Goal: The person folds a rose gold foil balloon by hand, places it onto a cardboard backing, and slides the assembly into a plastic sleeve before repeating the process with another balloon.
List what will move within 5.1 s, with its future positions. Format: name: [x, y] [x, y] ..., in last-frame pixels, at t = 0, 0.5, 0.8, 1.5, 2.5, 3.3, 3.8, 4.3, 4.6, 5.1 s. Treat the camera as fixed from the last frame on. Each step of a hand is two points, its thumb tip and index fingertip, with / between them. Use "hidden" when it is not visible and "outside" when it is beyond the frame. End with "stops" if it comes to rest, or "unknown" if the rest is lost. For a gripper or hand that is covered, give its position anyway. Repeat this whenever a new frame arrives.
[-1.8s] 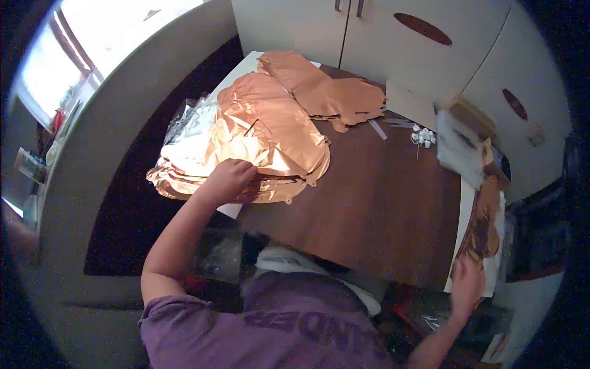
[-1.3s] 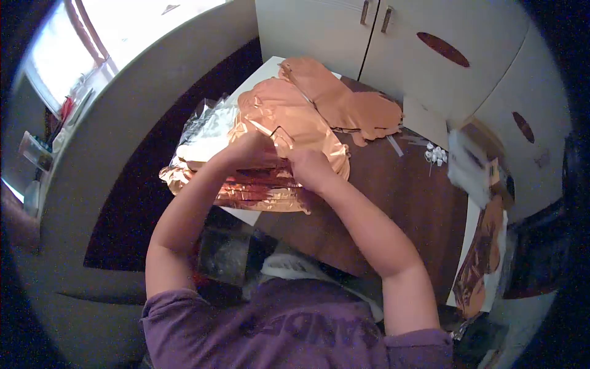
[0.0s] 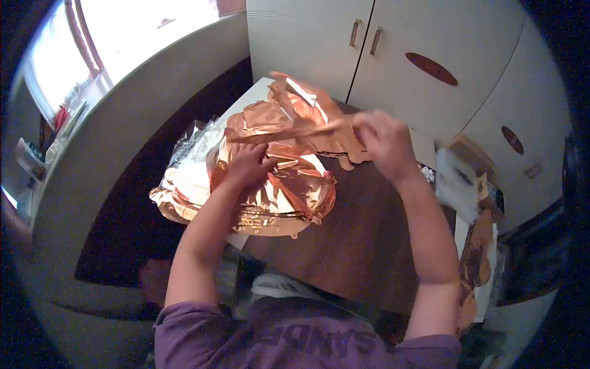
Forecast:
rose gold letter A foil balloon: [309, 129] [382, 249] [412, 233] [388, 238] [385, 244] stops
rose gold bottle-shaped foil balloon: [477, 258] [477, 258] [477, 258] [477, 258] [477, 258] [477, 258] [471, 266] [477, 260] [501, 300] hidden
left hand: [273, 161]/[263, 143] [248, 129]/[250, 123] [258, 156]/[249, 141] [336, 179]/[342, 171] [379, 153]/[375, 152] [404, 186]/[408, 179] [389, 221]/[399, 204] [468, 254]/[476, 243] [463, 279]/[475, 251] [463, 274]/[475, 249]
right hand: [361, 129]/[357, 121] [426, 264]/[421, 258] [428, 261]/[431, 251] [416, 262]/[420, 245] [402, 267]/[407, 248] [413, 257]/[416, 243] [481, 235]/[481, 241] [485, 240]/[485, 242] [511, 300]/[512, 301] unknown

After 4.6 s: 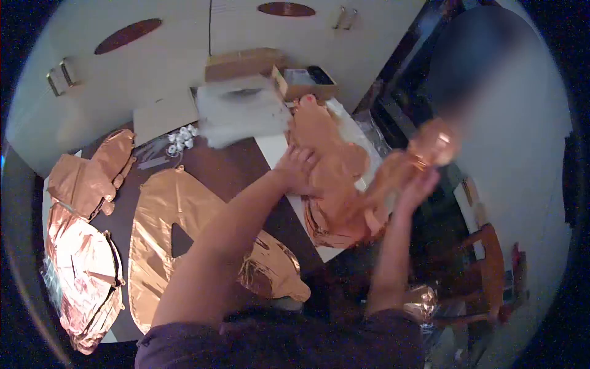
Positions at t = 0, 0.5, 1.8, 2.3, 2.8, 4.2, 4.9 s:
rose gold bottle-shaped foil balloon: [406, 171] [486, 210] [195, 241] [199, 236] stops
left hand: [323, 195]/[316, 153] [317, 193]/[310, 155] [131, 282]/[122, 257] [98, 205]/[96, 199] [104, 193]/[106, 187] [97, 180]/[99, 176] [84, 171]/[84, 173]
right hand: [420, 166]/[422, 164] [474, 212]/[474, 211] [153, 207]/[145, 193] [120, 185]/[119, 184] [114, 182]/[115, 178] [114, 175]/[113, 175] [108, 187]/[110, 165]

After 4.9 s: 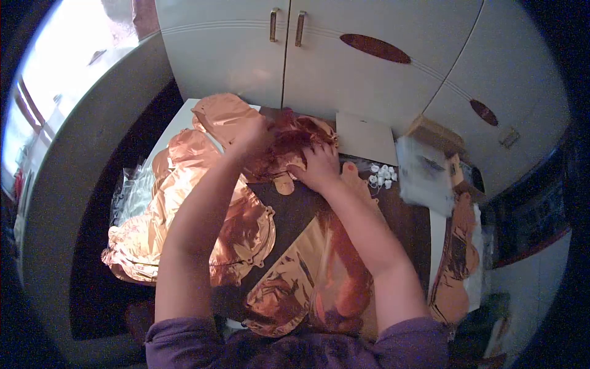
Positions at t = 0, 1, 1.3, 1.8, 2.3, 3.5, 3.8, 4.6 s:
rose gold goblet-shaped foil balloon: [263, 129] [354, 189] [374, 220] [365, 312] [355, 310] [367, 313] stops
left hand: [275, 135]/[269, 135] [334, 206]/[344, 188] [322, 313]/[337, 288] [320, 307]/[331, 281] [308, 292]/[318, 275] [335, 302]/[351, 279] [335, 301]/[351, 278] [346, 305]/[363, 287]
right hand: [291, 167]/[304, 149] [372, 195]/[365, 181] [425, 208]/[423, 200] [375, 338]/[377, 330] [365, 336]/[367, 328] [381, 333]/[375, 332] [381, 333]/[374, 335] [384, 332]/[379, 334]

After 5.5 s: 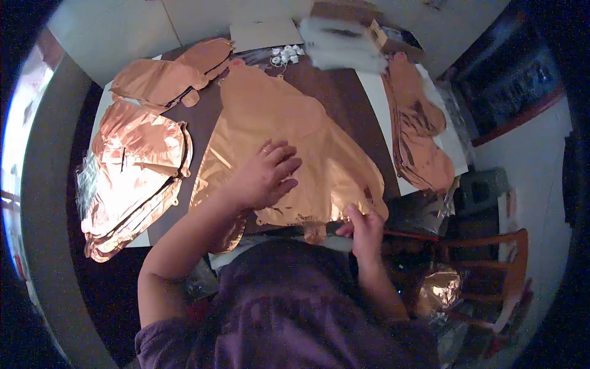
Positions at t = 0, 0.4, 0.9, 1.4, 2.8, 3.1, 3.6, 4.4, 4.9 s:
rose gold goblet-shaped foil balloon: [306, 183] [305, 185] [287, 190] [290, 190] [294, 195] [280, 196] stops
left hand: [292, 185]/[300, 159] [292, 185]/[303, 159] [289, 183]/[301, 155] [286, 186]/[302, 157] [298, 185]/[309, 161] [297, 187]/[309, 162] [287, 182]/[286, 149] stops
right hand: [352, 203]/[344, 215] [348, 201]/[353, 195] [300, 225]/[301, 215] [324, 189]/[317, 166] [324, 223]/[320, 193] [327, 234]/[324, 206] [328, 233]/[320, 206] [309, 108]/[316, 104] [306, 104]/[307, 97]

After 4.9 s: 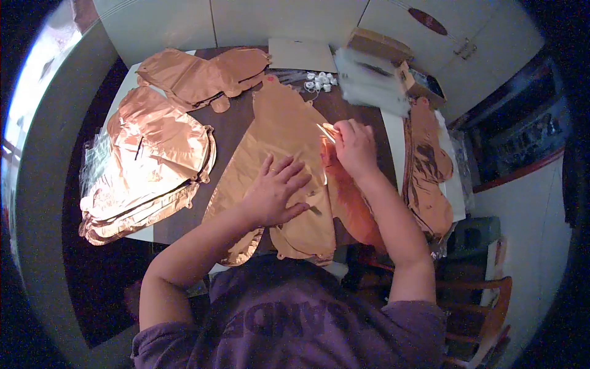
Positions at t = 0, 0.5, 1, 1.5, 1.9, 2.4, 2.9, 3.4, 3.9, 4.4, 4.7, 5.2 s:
rose gold letter A foil balloon: [244, 166] [244, 166] [244, 166] [244, 166] [244, 166] [244, 166] [244, 166] [244, 166] [297, 175] [289, 187] stops
rose gold bottle-shaped foil balloon: [289, 131] [285, 132] [284, 132] [285, 110] stops
left hand: [306, 206]/[306, 175] [306, 207]/[307, 176] [305, 207]/[307, 175] [267, 196]/[265, 165] [251, 206]/[249, 169] [248, 207]/[247, 172] [304, 203]/[302, 157] [296, 205]/[296, 162] [296, 207]/[295, 162] [283, 198]/[290, 166] [278, 194]/[288, 162] [287, 179]/[288, 149]
right hand: [333, 136]/[336, 129] [314, 146]/[313, 141] [315, 155]/[312, 133] [316, 156]/[313, 133] [318, 157]/[315, 133] [315, 159]/[313, 134] [317, 155]/[313, 133] [325, 146]/[324, 127] [373, 217]/[384, 217] [329, 181]/[328, 170] [307, 175]/[314, 147] [308, 179]/[312, 150]

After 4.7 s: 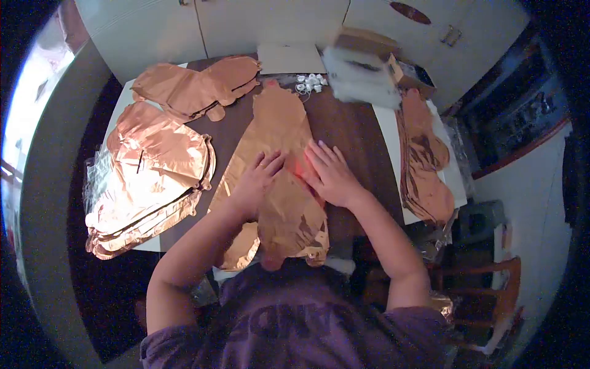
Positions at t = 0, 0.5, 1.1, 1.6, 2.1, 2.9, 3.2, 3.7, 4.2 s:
rose gold letter A foil balloon: [288, 184] [290, 184] [280, 190] [280, 190] [280, 190] [280, 190] [271, 187] [292, 181] [295, 181]
left hand: [279, 195]/[286, 163] [286, 179]/[285, 151] [284, 188]/[289, 164] [282, 187]/[288, 165] [297, 161]/[307, 146] [298, 121]/[295, 106] [209, 259]/[202, 256] [298, 262]/[298, 250] [297, 202]/[277, 167]
right hand: [305, 174]/[309, 146] [307, 178]/[309, 150] [302, 201]/[304, 166] [302, 207]/[305, 171] [300, 207]/[303, 172] [302, 207]/[303, 171] [305, 209]/[304, 169] [308, 188]/[307, 154] [306, 174]/[307, 156]

